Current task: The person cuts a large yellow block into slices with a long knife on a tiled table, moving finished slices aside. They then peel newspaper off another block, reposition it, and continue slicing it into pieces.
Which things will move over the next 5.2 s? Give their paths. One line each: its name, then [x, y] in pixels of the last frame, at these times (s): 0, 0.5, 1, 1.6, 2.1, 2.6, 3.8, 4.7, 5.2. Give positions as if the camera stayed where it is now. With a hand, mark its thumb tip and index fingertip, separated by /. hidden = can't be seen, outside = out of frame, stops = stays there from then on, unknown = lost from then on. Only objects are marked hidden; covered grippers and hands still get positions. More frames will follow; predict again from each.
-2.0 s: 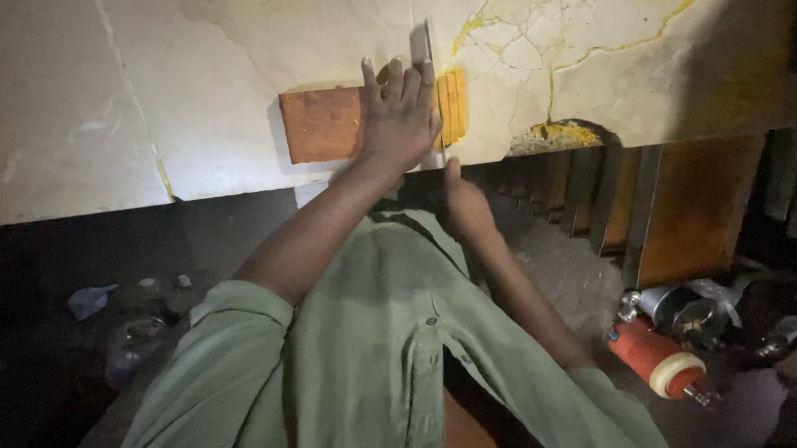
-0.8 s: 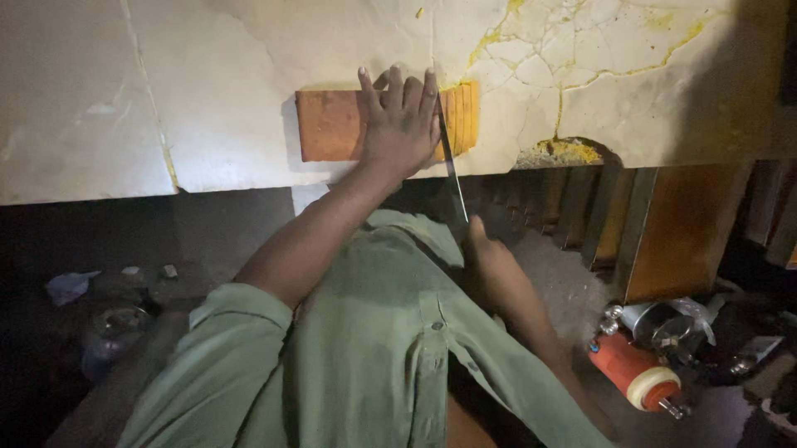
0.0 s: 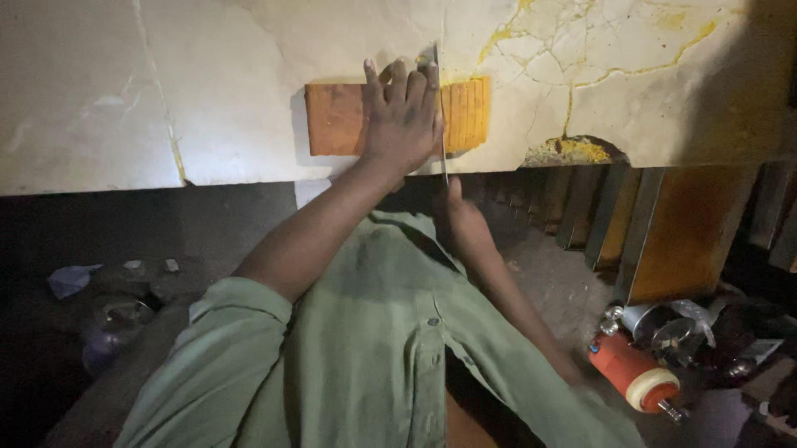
yellow cake block with brown crust: [397, 117] [396, 108] [391, 93] [392, 96] stops
long round-tipped knife with brown handle: [442, 137] [452, 171] [421, 47] [413, 33] [417, 87] [421, 158] [413, 157] [400, 102] [407, 161]
left hand: [434, 117]/[423, 68] [430, 108]/[420, 56] [419, 90]/[408, 38] [409, 89]/[398, 36] [407, 95]/[394, 42] [401, 101]/[388, 48] [391, 94]/[379, 43] [387, 97]/[372, 46] [378, 94]/[363, 41]
right hand: [457, 198]/[452, 214] [445, 259]/[468, 200] [420, 159]/[435, 118] [417, 147]/[436, 91] [423, 182]/[434, 145] [423, 221]/[424, 194] [405, 229]/[426, 177] [405, 187]/[420, 158] [412, 230]/[419, 201]

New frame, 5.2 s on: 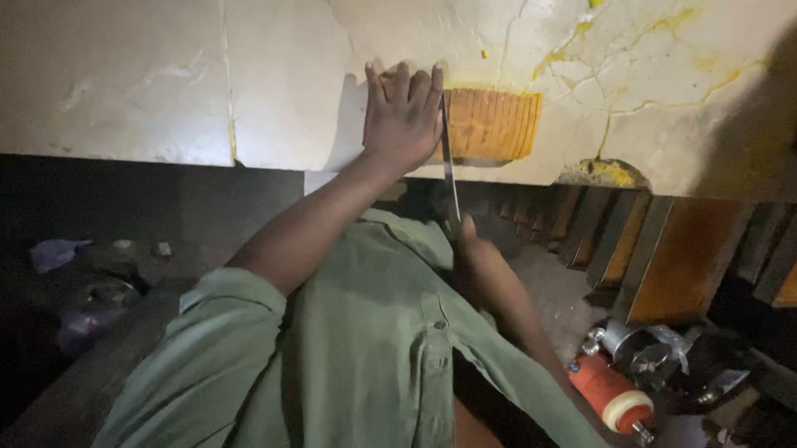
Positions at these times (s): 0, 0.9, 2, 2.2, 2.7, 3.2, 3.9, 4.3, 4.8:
long round-tipped knife with brown handle: [451, 180] [439, 91] [438, 181] [428, 123] [432, 178] [415, 102] [413, 131] [412, 88] [409, 146]
left hand: [438, 115]/[433, 65] [431, 111]/[425, 64] [423, 111]/[419, 61] [424, 111]/[416, 58] [416, 113]/[412, 65] [409, 108]/[404, 57] [404, 106]/[399, 56] [400, 106]/[399, 55] [395, 111]/[391, 62]
right hand: [449, 248]/[457, 220] [427, 182]/[445, 143] [422, 250]/[437, 203] [416, 214]/[438, 170] [413, 261]/[433, 211] [402, 203]/[420, 147] [392, 225]/[424, 169] [404, 175]/[418, 141] [419, 197]/[409, 220]

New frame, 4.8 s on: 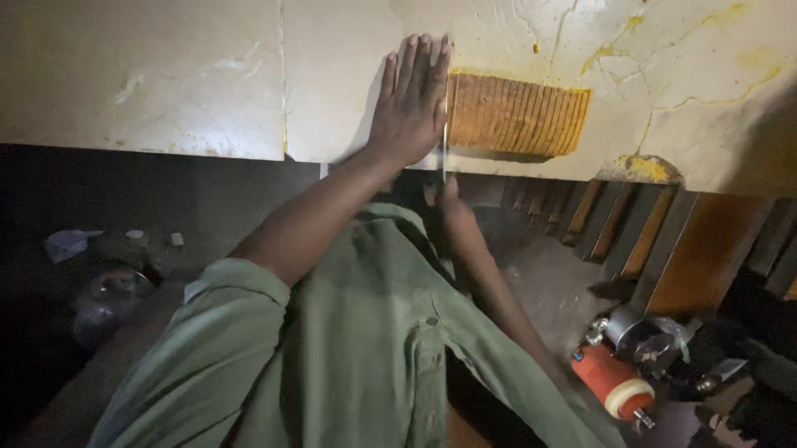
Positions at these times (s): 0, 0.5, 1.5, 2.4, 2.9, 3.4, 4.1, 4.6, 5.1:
yellow cake block with brown crust: [508, 113] [510, 114] [506, 117] [483, 98] [513, 103] [268, 3] outside stops
long round-tipped knife with brown handle: [446, 137] [449, 160] [433, 147] [596, 128] [609, 37] outside outside outside [675, 7]
thin cake end slice: hidden hidden hidden [366, 59] hidden hidden outside outside outside
left hand: [440, 101]/[442, 50] [436, 103]/[438, 51] [423, 101]/[426, 49] [385, 82]/[389, 48] [484, 134]/[488, 67] [235, 71]/[152, 5] [267, 14]/outside [450, 77]/[438, 26] [515, 6]/outside
right hand: [456, 189]/[442, 212] [428, 253]/[453, 202] [404, 241]/[436, 200] [539, 189]/[567, 169] [573, 119]/[582, 106] [372, 35]/[374, 15] [383, 29]/[392, 0] [707, 36]/[710, 19] [749, 26]/[733, 11]

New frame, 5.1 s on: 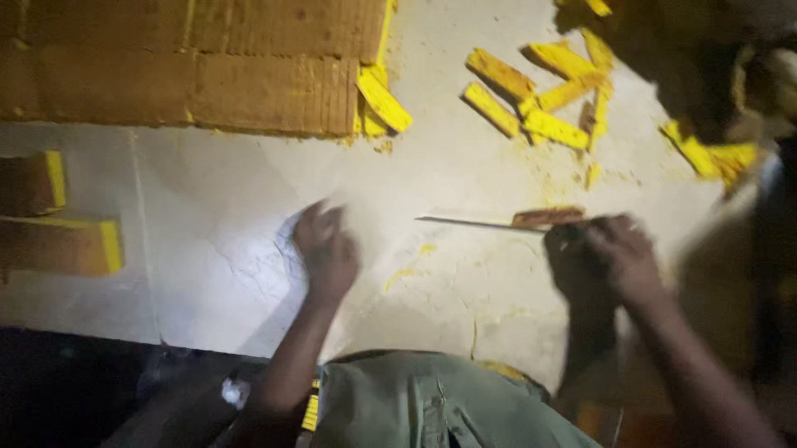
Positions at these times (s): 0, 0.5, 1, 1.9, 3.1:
long round-tipped knife with brown handle: [511, 227] [512, 180] [711, 268] [740, 293] [740, 293]
thin cake end slice: [548, 218] [585, 92] stops
bunch of yellow cake scraps: [542, 85] [559, 50] [559, 29] outside outside
left hand: [346, 238]/[340, 207] [449, 103]/[453, 53] [375, 283]/[384, 246] [514, 327]/[524, 291] [488, 310]/[506, 287]
right hand: [597, 245]/[582, 227] [569, 221]/[560, 207] [701, 316]/[747, 314] [633, 374]/[662, 364] outside

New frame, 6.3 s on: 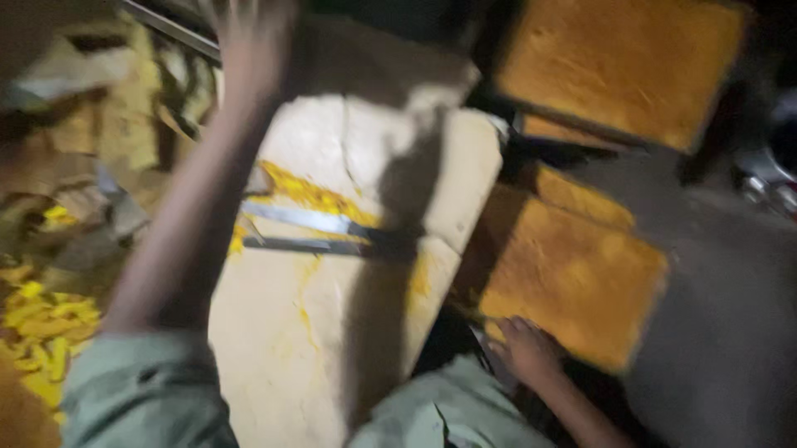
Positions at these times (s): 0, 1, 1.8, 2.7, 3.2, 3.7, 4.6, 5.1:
long pointed knife with black handle: [326, 224] [326, 224] [326, 224] [228, 416] outside [199, 405] [281, 417] outside
metal baking tray with cake: [560, 274] [526, 445] outside [271, 438] [263, 447] outside outside outside
left hand: [312, 52]/outside outside outside outside outside outside outside outside
right hand: [495, 346]/[501, 324] [578, 419]/[617, 429] [316, 325]/[296, 311] [265, 416]/[257, 402] outside [197, 404]/[198, 410] [310, 435]/[292, 403] outside

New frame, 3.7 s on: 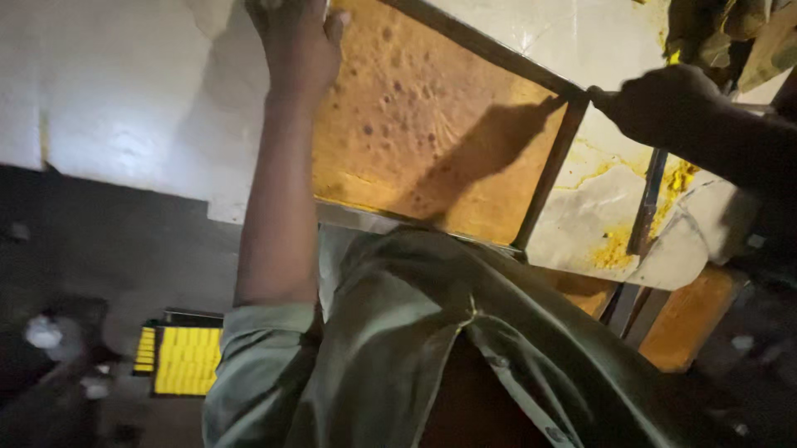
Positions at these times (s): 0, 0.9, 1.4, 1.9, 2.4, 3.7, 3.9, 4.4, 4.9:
long pointed knife with black handle: [598, 97] [563, 186] [538, 210] [439, 246] [601, 296] [308, 222] [405, 204] [588, 172] [659, 170]
metal baking tray with cake: [436, 124] [432, 111] [440, 140] [441, 149] hidden [421, 159] [424, 166] [419, 136] [418, 128]
left hand: [337, 16]/outside [326, 14]/outside [309, 101]/[291, 59] [292, 90]/[282, 77] unknown
right hand: [566, 72]/[534, 57] [558, 224]/[553, 184] [560, 253]/[524, 203] [332, 233]/[323, 220] [546, 280]/[526, 258] [312, 232]/[304, 221] [326, 261]/[321, 240] [572, 176]/[591, 158] [543, 119]/[551, 121]

